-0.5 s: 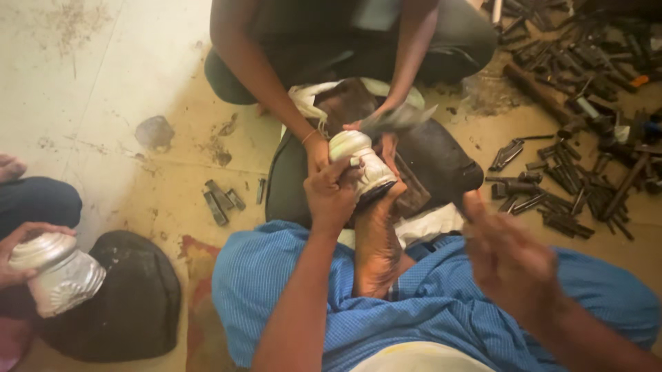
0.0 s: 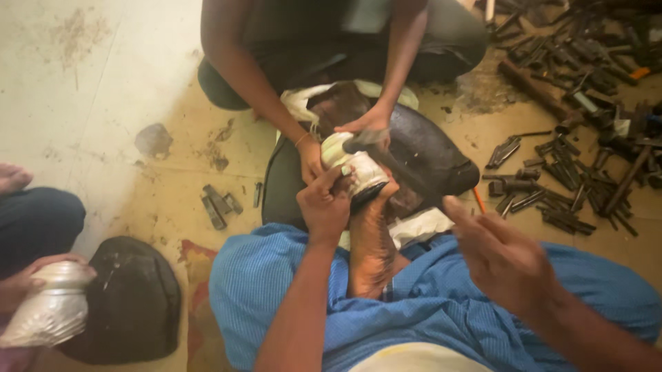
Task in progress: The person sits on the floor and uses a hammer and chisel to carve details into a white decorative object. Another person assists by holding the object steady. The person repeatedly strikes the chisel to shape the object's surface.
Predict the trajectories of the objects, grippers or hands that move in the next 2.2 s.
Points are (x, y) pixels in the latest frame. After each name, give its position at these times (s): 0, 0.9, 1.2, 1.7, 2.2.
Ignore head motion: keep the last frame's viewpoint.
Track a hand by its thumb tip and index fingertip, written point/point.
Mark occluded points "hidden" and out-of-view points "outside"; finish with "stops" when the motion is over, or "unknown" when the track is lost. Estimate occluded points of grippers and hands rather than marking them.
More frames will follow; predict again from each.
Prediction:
dark metal hammer: (405, 176) (415, 186) (416, 193) (410, 201) (414, 195)
small metal chisel: (345, 170) (348, 179) (349, 180) stops
left hand: (347, 178)/(345, 164) (351, 185)/(346, 173) (349, 186)/(345, 175) (351, 190)/(348, 177) (355, 188)/(351, 176)
right hand: (456, 233)/(447, 202) (460, 240)/(454, 209) (460, 239)/(452, 210) (463, 248)/(453, 223) (467, 240)/(461, 220)

